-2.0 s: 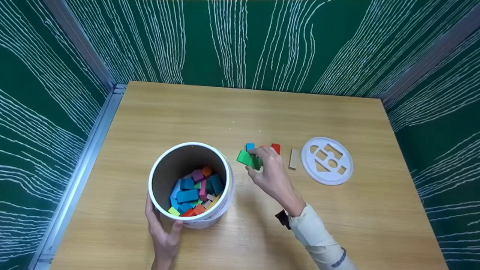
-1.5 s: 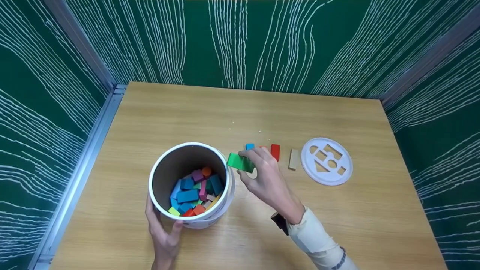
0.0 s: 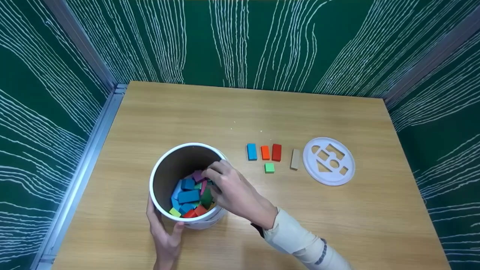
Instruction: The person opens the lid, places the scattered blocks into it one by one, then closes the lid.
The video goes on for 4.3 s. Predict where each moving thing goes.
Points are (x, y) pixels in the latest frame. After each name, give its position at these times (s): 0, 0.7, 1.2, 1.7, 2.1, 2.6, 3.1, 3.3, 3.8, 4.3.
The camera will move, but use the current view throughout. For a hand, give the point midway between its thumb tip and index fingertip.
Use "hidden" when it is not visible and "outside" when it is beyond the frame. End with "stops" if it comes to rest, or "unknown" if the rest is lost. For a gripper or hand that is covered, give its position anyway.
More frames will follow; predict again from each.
right hand: (214, 181) (225, 175) (240, 171) (253, 169) (258, 169) (263, 167) (270, 166) (271, 166) (274, 166) (276, 171)

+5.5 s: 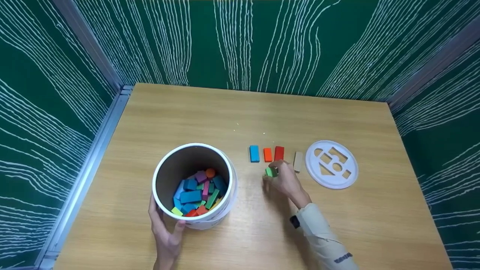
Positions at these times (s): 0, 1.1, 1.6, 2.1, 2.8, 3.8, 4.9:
light green cube block: (271, 172) (264, 163) (259, 160) (250, 163) (229, 170) (219, 174) hidden
right hand: (276, 170) (269, 163) (262, 161) (254, 164) (232, 170) (222, 176) (239, 162)

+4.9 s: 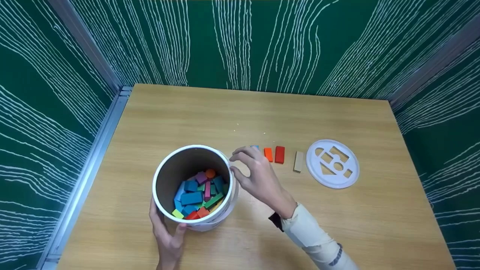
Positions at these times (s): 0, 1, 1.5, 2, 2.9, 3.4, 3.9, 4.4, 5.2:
blue rectangular block: (256, 148) (256, 148) (256, 148) (256, 148) (253, 150) (252, 153) (251, 159) (252, 159) (256, 155)
right hand: (240, 164) (253, 152) (256, 150) (258, 153) (261, 158) (262, 155) (260, 157) (260, 155) (263, 151)

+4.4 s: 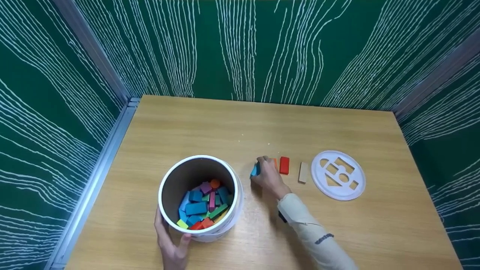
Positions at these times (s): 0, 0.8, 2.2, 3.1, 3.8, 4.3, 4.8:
blue rectangular block: (256, 170) (260, 166) (255, 163) (245, 168) (235, 175) (224, 182) (213, 200)
right hand: (264, 166) (268, 162) (260, 160) (247, 168) (237, 176) (226, 184) (222, 186)

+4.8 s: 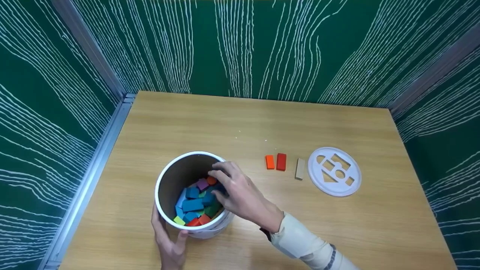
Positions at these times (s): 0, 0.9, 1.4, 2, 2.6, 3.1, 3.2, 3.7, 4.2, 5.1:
right hand: (219, 182) (245, 165) (258, 157) (264, 153) (270, 153) (274, 155) (274, 155) (275, 157) (274, 161) (277, 164)

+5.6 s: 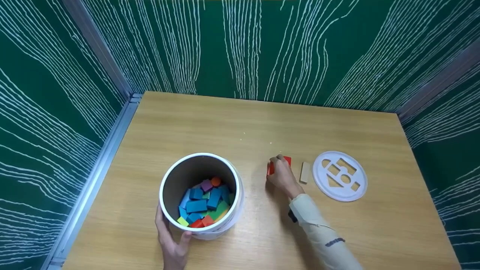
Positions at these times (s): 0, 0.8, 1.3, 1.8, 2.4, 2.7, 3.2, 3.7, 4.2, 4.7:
orange rectangular block: (271, 169) (274, 165) (276, 164) (275, 163) (274, 163) (271, 163) (266, 163) (259, 167) (249, 171) (240, 175)
right hand: (280, 166) (282, 162) (283, 162) (282, 161) (279, 160) (276, 161) (271, 162) (263, 165) (253, 170) (243, 175)

